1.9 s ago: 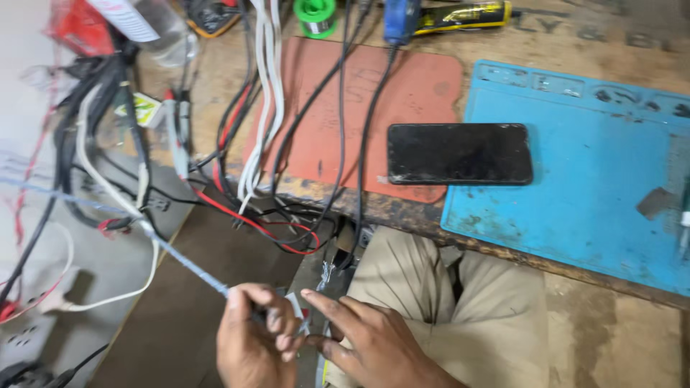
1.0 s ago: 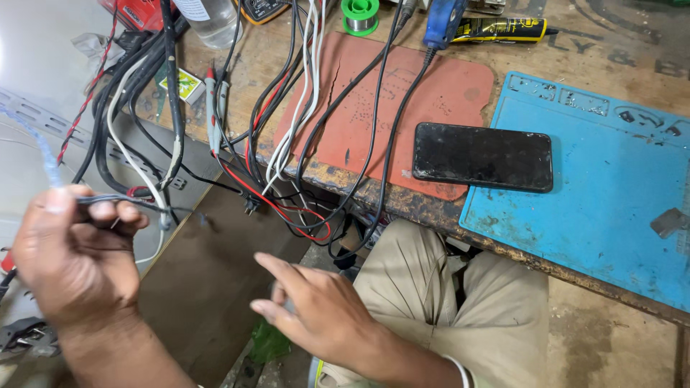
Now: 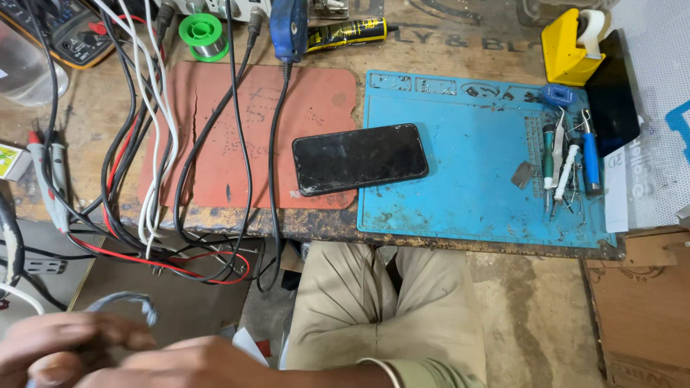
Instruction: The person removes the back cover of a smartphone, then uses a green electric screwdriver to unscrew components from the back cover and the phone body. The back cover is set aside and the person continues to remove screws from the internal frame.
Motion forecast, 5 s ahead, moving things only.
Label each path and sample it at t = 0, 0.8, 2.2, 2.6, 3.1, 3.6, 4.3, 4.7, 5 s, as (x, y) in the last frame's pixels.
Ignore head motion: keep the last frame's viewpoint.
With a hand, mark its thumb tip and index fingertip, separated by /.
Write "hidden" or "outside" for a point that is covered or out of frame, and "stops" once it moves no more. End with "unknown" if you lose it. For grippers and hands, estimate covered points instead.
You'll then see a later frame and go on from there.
black smartphone: (360, 158) (360, 158) (335, 129) (330, 131) (285, 132) (298, 147) (344, 119) (334, 118) (335, 118)
blue cord with SIM ejector pin: (124, 299) (280, 310) (261, 309) (246, 315) (259, 288) (213, 273) (138, 249) stops
left hand: outside/(97, 327) (273, 246)/(277, 209) (392, 198)/(322, 120) (398, 203)/(291, 141) (357, 178)/(263, 139) (354, 182)/(276, 151) (385, 150)/(308, 117) (380, 151)/(300, 121) (383, 151)/(301, 119)
right hand: outside (424, 273)/(438, 258) (413, 248)/(466, 225) (404, 253)/(430, 237) (430, 230)/(437, 215) (401, 235)/(404, 208) (384, 194)/(384, 179) (443, 54)/(455, 27) (425, 54)/(431, 34)

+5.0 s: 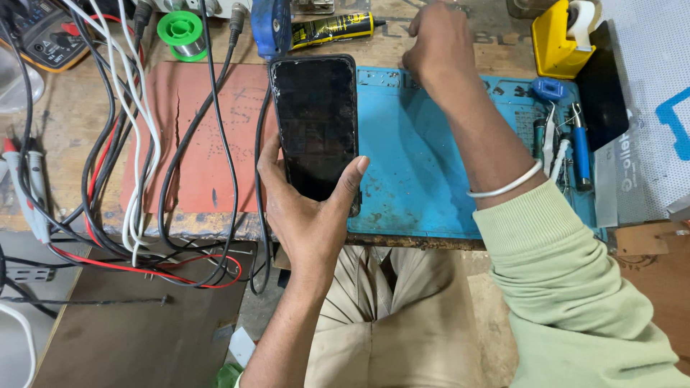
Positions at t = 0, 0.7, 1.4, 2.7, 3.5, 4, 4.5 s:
black smartphone: (315, 129) (311, 128) (324, 127) (302, 127) (265, 155) (314, 171) (277, 163)
small SIM card tray: hidden hidden (366, 188) (461, 132) (445, 137) stops
left hand: (364, 162)/(279, 130) (358, 162)/(283, 131) (364, 159)/(282, 126) (348, 162)/(279, 127) (273, 188)/(287, 135) (311, 218)/(330, 150) (278, 213)/(298, 147)
right hand: (412, 58)/(417, 37) (432, 61)/(431, 47) (375, 199)/(371, 177) (448, 133)/(459, 122) (338, 228)/(337, 203) (312, 168)/(344, 100) (366, 170)/(385, 117)

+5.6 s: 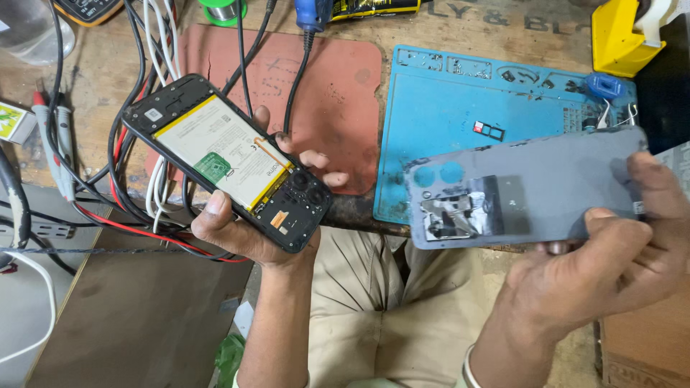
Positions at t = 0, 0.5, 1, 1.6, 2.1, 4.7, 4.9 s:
black smartphone: (226, 162) (233, 170) (253, 170) (542, 37) (562, 136) (437, 180) (437, 180)
gray phone back cover: (526, 190) (409, 156) (390, 160) (416, 176) (400, 166) (312, 128) (317, 124)
left hand: (213, 205)/(263, 128) (220, 220)/(275, 135) (233, 214)/(306, 153) (415, 223)/(426, 131) (391, 203)/(413, 122) (266, 105)/(359, 109) (263, 100)/(343, 95)
right hand: (573, 205)/(593, 161) (430, 182)/(453, 156) (407, 217)/(440, 174) (595, 24)/(586, 40) (649, 153)/(616, 164) unknown

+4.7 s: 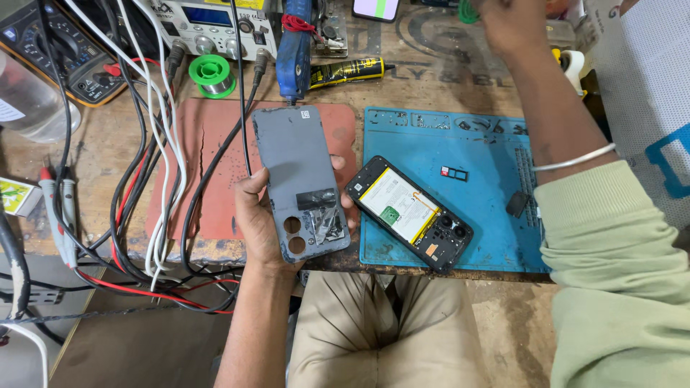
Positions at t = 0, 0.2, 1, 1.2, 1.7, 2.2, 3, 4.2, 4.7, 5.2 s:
gray phone back cover: (301, 181) (305, 177) (309, 201) (313, 207) (317, 205) (314, 213) (298, 228) (310, 232) (315, 237) (329, 312)
green electric screwdriver: hidden (512, 25) (361, 319) (368, 316) (402, 357) (420, 342) (396, 326) (424, 291) (456, 292) (478, 322)
left hand: (261, 165)/(340, 162) (258, 161)/(326, 151) (260, 182)/(324, 163) (268, 194)/(334, 178) (268, 191)/(334, 179) (269, 197)/(337, 186) (259, 254)/(322, 197) (295, 255)/(334, 201) (373, 275)/(363, 236) (336, 288)/(354, 287)

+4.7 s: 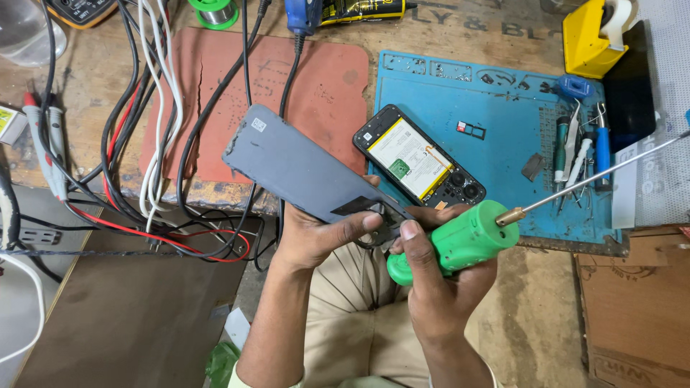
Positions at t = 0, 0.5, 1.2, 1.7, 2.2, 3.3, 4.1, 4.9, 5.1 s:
gray phone back cover: (313, 178) (323, 252) (333, 154) (319, 154) (327, 157) (264, 139) stops
green electric screwdriver: (458, 240) (478, 270) (421, 257) (390, 287) (377, 269) (382, 284) (391, 280) (384, 286) (379, 288)
left hand: (372, 222)/(364, 183) (331, 226)/(351, 230) (316, 201)/(353, 133) (272, 145)/(343, 143) (279, 141)/(354, 136) (235, 170)/(274, 102) (233, 174)/(296, 108) stops
right hand: (408, 228)/(438, 216) (415, 255)/(461, 244) (394, 250)/(402, 231) (385, 313)/(388, 255) (373, 292)/(376, 241) (379, 295)/(381, 257) (384, 287)/(389, 261) (376, 295)/(383, 266) (371, 297)/(379, 267)

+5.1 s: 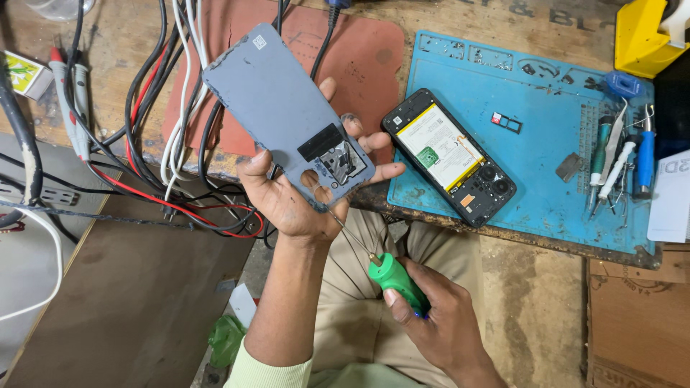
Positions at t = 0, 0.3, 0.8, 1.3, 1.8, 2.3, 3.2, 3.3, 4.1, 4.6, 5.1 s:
gray phone back cover: (288, 117) (288, 117) (289, 119) (283, 118) (280, 120) (275, 120) (281, 121) (281, 121) (284, 128) (391, 232) (405, 231)
green electric screwdriver: (396, 282) (392, 283) (386, 281) (387, 277) (389, 277) (393, 276) (372, 267) (371, 265) (386, 279) (484, 241) (496, 245)
left hand: (258, 152)/(327, 90) (258, 153)/(327, 90) (258, 154)/(332, 94) (238, 147)/(325, 93) (218, 158)/(318, 90) (210, 162)/(311, 90) (224, 154)/(322, 100) (226, 154)/(325, 100) (229, 154)/(314, 101) (428, 260)/(377, 187) (379, 229)/(421, 211)
right hand: (387, 291)/(397, 261) (383, 293)/(389, 262) (378, 292)/(386, 261) (378, 286)/(387, 255) (380, 288)/(389, 255) (385, 285)/(392, 256) (365, 277)/(370, 245) (363, 275)/(369, 243) (386, 282)/(372, 254) (461, 243)/(464, 211) (485, 255)/(481, 211)

